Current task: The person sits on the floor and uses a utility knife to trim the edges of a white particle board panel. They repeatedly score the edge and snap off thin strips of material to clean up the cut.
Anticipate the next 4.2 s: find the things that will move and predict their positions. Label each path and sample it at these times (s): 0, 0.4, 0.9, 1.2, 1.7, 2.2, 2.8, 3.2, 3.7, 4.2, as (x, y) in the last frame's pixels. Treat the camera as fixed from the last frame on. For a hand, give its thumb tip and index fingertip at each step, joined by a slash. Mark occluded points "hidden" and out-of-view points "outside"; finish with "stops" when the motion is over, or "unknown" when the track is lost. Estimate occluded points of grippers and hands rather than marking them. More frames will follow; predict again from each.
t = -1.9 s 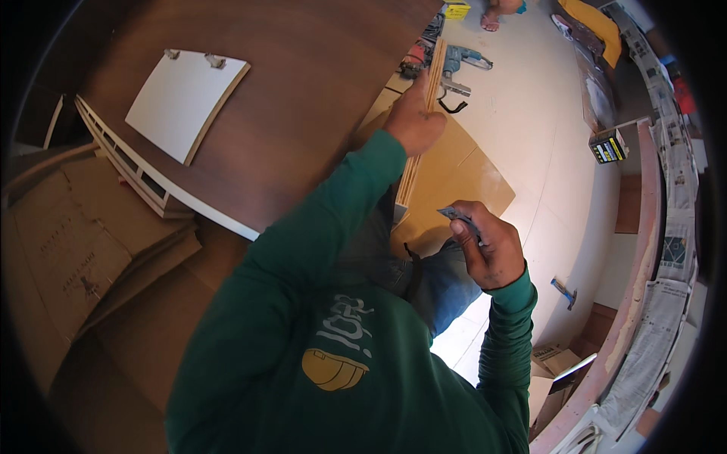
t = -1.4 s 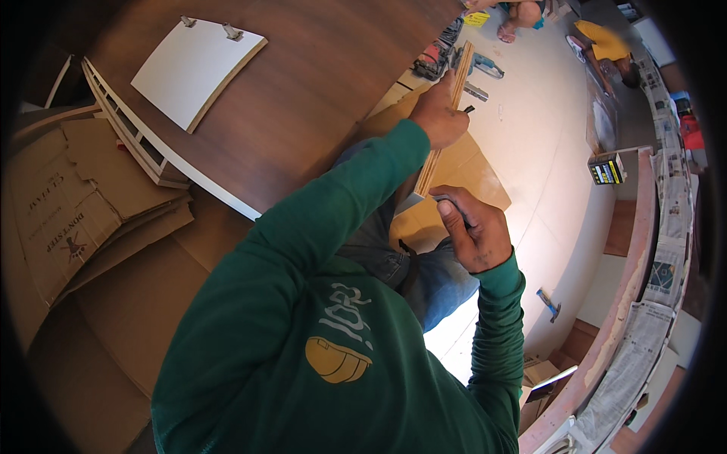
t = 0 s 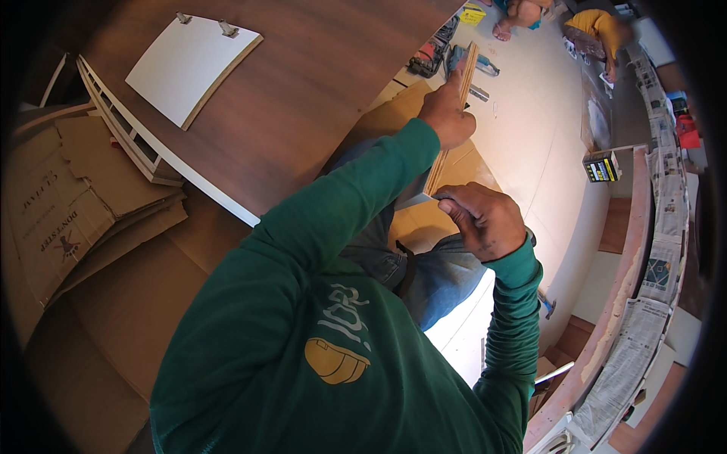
black and yellow utility knife: (457, 205) (466, 208) (470, 199) (470, 202) (471, 207) (461, 202) (452, 197) (452, 197) (456, 198) (473, 218)
right hand: (443, 208)/(443, 198) (448, 211)/(447, 197) (452, 204)/(446, 195) (452, 207)/(446, 198) (453, 209)/(451, 200) (450, 212)/(448, 201) (447, 208)/(443, 202) (447, 210)/(443, 202) (448, 211)/(446, 201) (456, 212)/(456, 206)

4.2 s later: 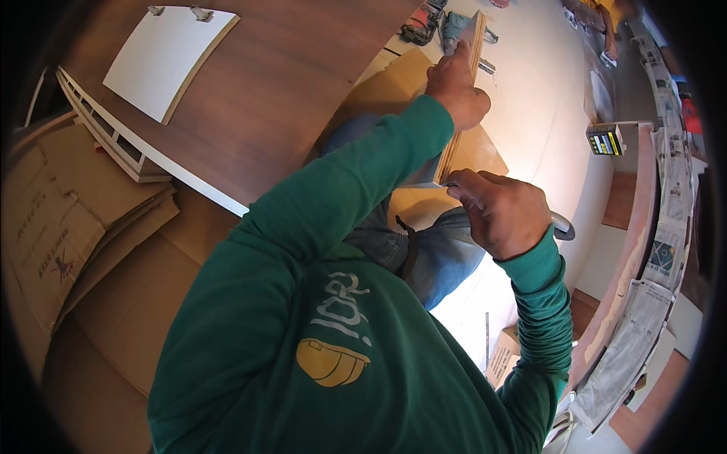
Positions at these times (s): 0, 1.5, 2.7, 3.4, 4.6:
white plywood cabinet panel: (452, 141) (465, 148) (446, 93) (478, 150) (454, 139)
black and yellow utility knife: (477, 202) (564, 222) (498, 236) (471, 237) (522, 298)
white edge banding strip: (420, 186) (431, 187) hidden hidden (457, 209)
left hand: (472, 90)/(457, 45) (484, 97)/(471, 50) (493, 94)/(469, 52) (492, 94)/(474, 52) (483, 95)/(475, 75)
right hand: (459, 195)/(458, 189) (473, 200)/(474, 199) (492, 213)/(474, 223) (480, 198)/(465, 203) (542, 266)/(532, 256)

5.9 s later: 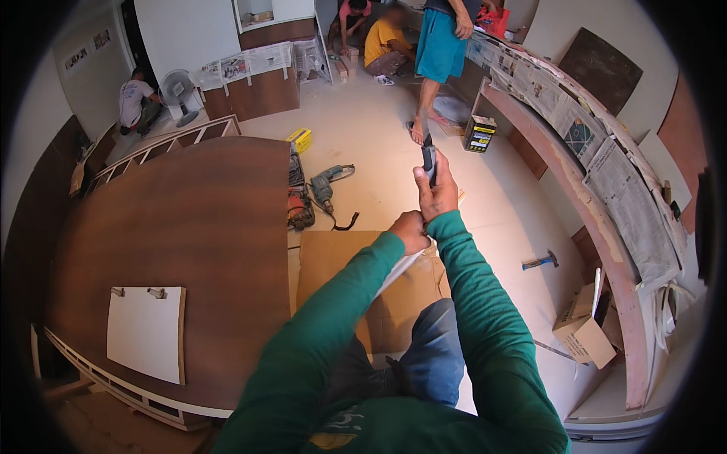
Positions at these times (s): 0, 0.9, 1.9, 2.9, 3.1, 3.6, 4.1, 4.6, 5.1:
white plywood cabinet panel: (406, 263) (391, 256) (395, 249) (391, 249) (390, 250) (392, 249) (390, 261) (381, 254) (374, 260)
black and yellow utility knife: (429, 159) (394, 163) (393, 153) (390, 152) (391, 156) (390, 156) (379, 169) (367, 162) (358, 161)
white edge banding strip: (310, 283) (310, 283) (310, 283) (310, 283) (310, 283) (306, 309) (297, 317) (298, 305) (329, 357)
left hand: (425, 241)/(429, 226) (353, 279)/(358, 289) (290, 286)/(278, 281) (395, 352)/(388, 356) (371, 303)/(363, 308) (351, 291)/(354, 289) (345, 296)/(358, 297) (338, 300)/(347, 306) (335, 364)/(344, 366)
right hand: (415, 170)/(429, 151) (391, 179)/(401, 177) (385, 168)/(394, 161) (381, 164)/(391, 154) (381, 168)/(391, 159) (384, 172)/(391, 163) (367, 189)/(381, 182) (355, 180)/(370, 182) (348, 179)/(367, 181)

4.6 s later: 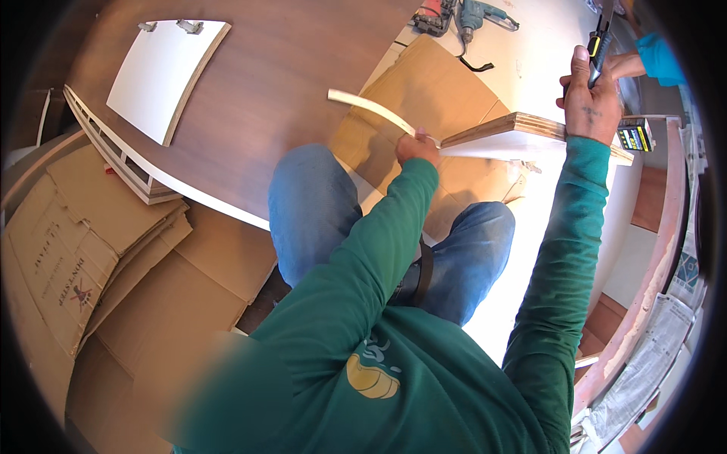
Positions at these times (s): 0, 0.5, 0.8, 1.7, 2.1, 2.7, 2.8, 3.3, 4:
white plywood cabinet panel: (520, 140) (506, 136) (509, 135) (503, 156) (495, 148) (499, 139) (495, 138) (501, 132) (526, 147)
black and yellow utility knife: (598, 48) (587, 34) (579, 29) (586, 50) (581, 44) (555, 26) (551, 23) (542, 12) (587, 44)
white edge banding strip: (377, 110) (359, 187) (421, 153) (361, 183) (342, 199) (296, 242) (291, 252) (289, 258) hidden
left hand: (413, 131)/(416, 143) (354, 188)/(361, 196) (409, 154)/(401, 173) (407, 172)/(391, 176) (393, 193)/(388, 193) (330, 257)/(325, 252) (323, 267)/(319, 262) (278, 264)/(275, 262) (469, 160)/(447, 131)
right hand: (573, 45)/(573, 63) (566, 35)/(570, 58) (558, 36)/(564, 61) (561, 53)/(572, 72) (564, 51)/(576, 63) (550, 40)/(552, 26) (548, 38)/(547, 24) (534, 35)/(544, 35) (565, 52)/(567, 65)

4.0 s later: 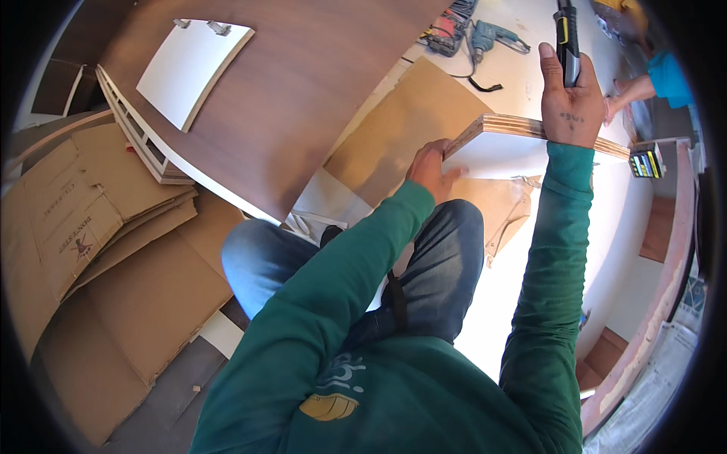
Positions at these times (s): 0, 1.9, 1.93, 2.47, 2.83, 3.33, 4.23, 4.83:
white plywood cabinet panel: (517, 153) (535, 156) (536, 157) (506, 146) (510, 158) (507, 116) (501, 164) (514, 171)
black and yellow utility knife: (567, 40) (591, 287) (589, 291) (561, 280) (566, 279) (547, 226) (533, 189) (554, 209)
white edge banding strip: hidden outside outside (520, 68) (522, 84) (535, 105) (527, 106) (528, 90)
right hand: (544, 49)/(552, 65) (599, 286)/(589, 271) (597, 288)/(588, 275) (566, 290)/(558, 275) (576, 280)/(571, 266) (535, 211)/(542, 205) (518, 171)/(521, 178) (556, 199)/(556, 188)

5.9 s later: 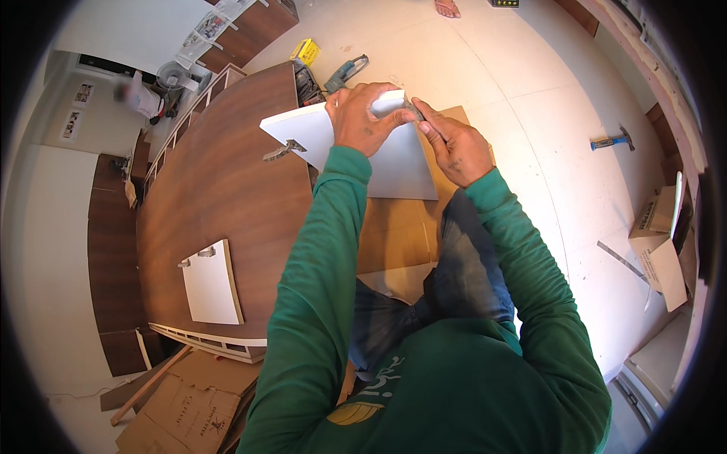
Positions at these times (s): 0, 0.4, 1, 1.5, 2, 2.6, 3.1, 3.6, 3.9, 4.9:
white plywood cabinet panel: (381, 159) (379, 160) (377, 162) (376, 164) (382, 172) (334, 165) (335, 165) (383, 179) (371, 171) (358, 164)
black and yellow utility knife: (425, 119) (421, 116) (423, 118) (429, 122) (431, 120) (449, 11) (492, 125) (431, 173) (430, 178) (420, 130)
white edge banding strip: (325, 108) (324, 109) (322, 112) (322, 113) (323, 117) (325, 125) (324, 128) (322, 135) (310, 134) (337, 113)
right hand: (421, 127)/(417, 102) (420, 125)/(413, 100) (421, 127)/(415, 105) (421, 123)/(417, 107) (419, 119)/(419, 113) (416, 104)/(414, 86) (465, 135)/(477, 116) (388, 157)/(410, 143) (389, 152)/(411, 146) (391, 122)/(400, 140)

